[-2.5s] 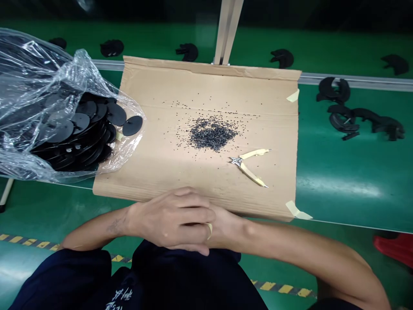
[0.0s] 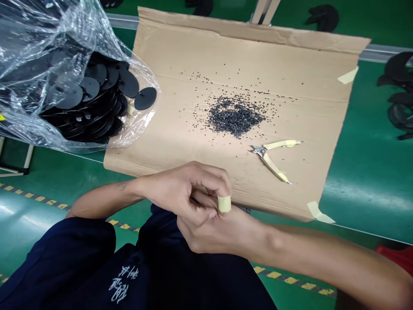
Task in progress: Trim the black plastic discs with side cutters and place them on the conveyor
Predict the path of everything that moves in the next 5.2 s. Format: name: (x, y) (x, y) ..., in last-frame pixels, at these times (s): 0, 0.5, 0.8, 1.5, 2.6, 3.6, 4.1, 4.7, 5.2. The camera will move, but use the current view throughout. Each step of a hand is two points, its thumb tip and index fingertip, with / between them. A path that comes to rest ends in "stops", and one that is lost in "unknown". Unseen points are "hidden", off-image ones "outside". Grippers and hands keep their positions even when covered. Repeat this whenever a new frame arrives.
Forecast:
notched black plastic piece: (200, 5) (200, 5) (200, 5) (200, 5) (200, 5) (200, 5) outside (280, 63) (302, 92)
left hand: (208, 207)/(222, 215) (206, 202)/(220, 213) (204, 205)/(219, 215) (207, 207)/(217, 209) (213, 212)/(217, 212) (229, 189)/(229, 187) outside (247, 67)/(256, 74) (144, 89)/(149, 94)
right hand: (203, 212)/(202, 216) (201, 212)/(199, 216) (201, 212)/(201, 220) (198, 213)/(198, 218) (198, 214)/(199, 218) (199, 200)/(198, 202) (277, 117)/(265, 122) (270, 106)/(292, 54) (272, 102)/(262, 104)

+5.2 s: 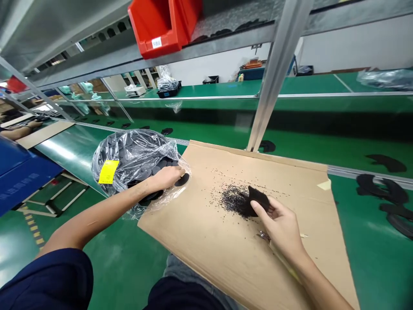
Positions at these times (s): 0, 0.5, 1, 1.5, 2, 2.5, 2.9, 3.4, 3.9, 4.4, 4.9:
round black plastic disc: (182, 179) (230, 190) (234, 192) (234, 208) (236, 210) (238, 212) (238, 211) (238, 214) (236, 218) (233, 222) (236, 214)
notched black plastic piece: (258, 201) (266, 207) (256, 198) (249, 201) (249, 200) (250, 202) (250, 201) (250, 203) (247, 203) (242, 202) (242, 198)
left hand: (178, 175)/(180, 178) (230, 197)/(231, 194) (227, 179)/(233, 190) (235, 204)/(239, 193) (236, 206)/(244, 193) (237, 207)/(245, 193) (238, 208)/(242, 192) (240, 216)/(242, 206) (241, 221)/(246, 207) (240, 223)/(243, 211) (235, 213)/(244, 208)
right hand: (251, 200)/(248, 198) (256, 206)/(250, 199) (251, 208)/(246, 206) (243, 212)/(246, 221) (242, 214)/(244, 219) (240, 214)/(244, 219) (241, 213)/(246, 219) (245, 218)/(244, 214) (247, 222)/(243, 219) (244, 223)/(241, 225) (247, 219)/(240, 216)

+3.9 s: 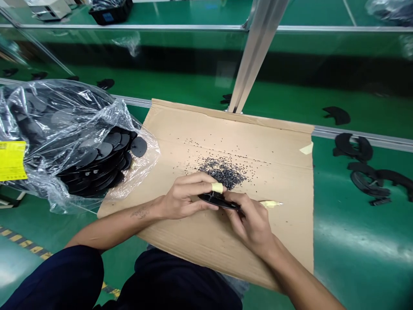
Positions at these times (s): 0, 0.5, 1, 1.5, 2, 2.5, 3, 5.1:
yellow-handled side cutters: (270, 204) (270, 204) (270, 204) (270, 204) (270, 204) (270, 204) (270, 204) (255, 230)
round black plastic disc: (214, 200) (210, 204) (214, 194) (214, 198) (211, 204) (214, 206) (209, 197) (194, 189)
notched black plastic piece: (226, 204) (222, 208) (223, 196) (224, 201) (222, 208) (224, 209) (217, 198) (200, 193)
left hand: (219, 207)/(226, 189) (219, 208)/(222, 195) (213, 196)/(223, 189) (219, 202)/(225, 185) (219, 209)/(227, 194) (220, 211)/(228, 199) (215, 202)/(227, 190) (202, 187)/(206, 177)
right hand: (227, 202)/(222, 199) (224, 204)/(220, 208) (228, 198)/(219, 195) (225, 201)/(218, 198) (221, 204)/(216, 206) (220, 206)/(218, 211) (227, 202)/(224, 188) (249, 244)/(256, 216)

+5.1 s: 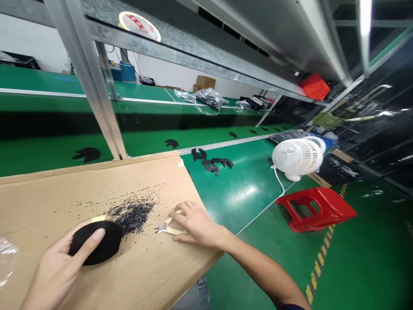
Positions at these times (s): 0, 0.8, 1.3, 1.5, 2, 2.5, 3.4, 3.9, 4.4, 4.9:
yellow-handled side cutters: (170, 227) (139, 212) (140, 212) (139, 215) (146, 205) (140, 217) (147, 204) (143, 211) (142, 212) (142, 215)
round black plastic disc: (96, 242) (102, 223) (103, 225) (103, 230) (106, 221) (115, 223) (116, 219) (115, 222) (117, 226) (117, 228)
notched black plastic piece: (106, 239) (109, 220) (110, 222) (111, 228) (114, 218) (121, 221) (122, 217) (121, 220) (123, 224) (123, 227)
left hand: (105, 231)/(109, 220) (113, 220)/(114, 210) (114, 225)/(117, 213) (114, 228)/(115, 217) (111, 219)/(109, 210) (120, 224)/(118, 211) (105, 225)/(115, 210) (110, 222)/(116, 212) (116, 225)/(119, 215) (118, 227)/(121, 216)
right hand: (173, 242)/(169, 218) (136, 220)/(130, 203) (136, 220)/(133, 206) (136, 221)/(135, 210) (134, 215)/(134, 203) (138, 217)/(128, 214) (150, 204)/(139, 198) (145, 209)/(133, 201) (143, 210)/(135, 204) (145, 205)/(140, 205)

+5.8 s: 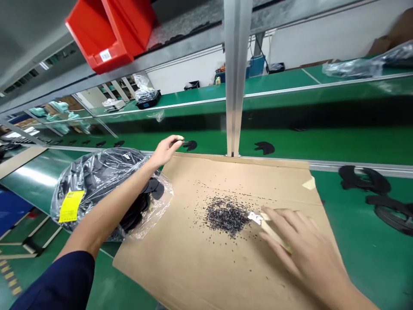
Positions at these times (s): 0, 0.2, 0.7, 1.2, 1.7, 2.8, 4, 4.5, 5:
yellow-handled side cutters: (268, 227) (264, 230) (279, 225) (276, 227) stops
round black plastic disc: (177, 141) (177, 144) (171, 147) (160, 151) stops
notched black plastic piece: (179, 141) (179, 145) (172, 147) (160, 151) stops
notched black plastic piece: (190, 145) (190, 145) (190, 141) (204, 236) (233, 220) (229, 229) (222, 233) (220, 238) (221, 240)
round black plastic disc: hidden hidden hidden hidden (154, 181) (216, 223) (214, 231) (211, 235) (212, 237)
left hand: (181, 141)/(182, 141) (179, 143)/(179, 140) (186, 142)/(187, 142) (194, 225)/(196, 230) (150, 185)/(154, 186) (212, 218)/(212, 212) (214, 234)/(220, 220) (216, 240)/(221, 224) (215, 242)/(221, 229)
right hand: (260, 231)/(257, 215) (258, 230)/(256, 218) (274, 224)/(274, 214) (215, 239)/(200, 225) (227, 223)/(225, 219) (221, 230)/(222, 229) (228, 235)/(222, 234) (222, 241)/(213, 232) (221, 242)/(213, 237)

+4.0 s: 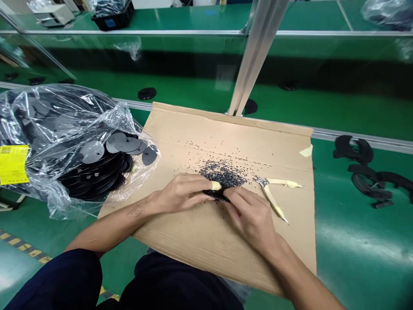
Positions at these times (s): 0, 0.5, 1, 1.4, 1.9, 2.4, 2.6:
notched black plastic piece: (221, 195) (220, 201) (220, 203) (220, 205) (221, 202) (211, 210) (210, 212)
round black plastic disc: (214, 194) (210, 198) (211, 200) (211, 202) (208, 200) (198, 211) (199, 212)
left hand: (214, 197)/(222, 185) (216, 204)/(225, 189) (215, 205)/(224, 193) (215, 206)/(225, 194) (217, 209)/(226, 192) (213, 206)/(215, 205) (214, 207)/(213, 206)
right hand: (227, 197)/(220, 196) (221, 203)/(212, 195) (219, 204)/(211, 200) (218, 206)/(211, 202) (218, 203)/(213, 197) (217, 209)/(212, 209) (217, 209)/(214, 209)

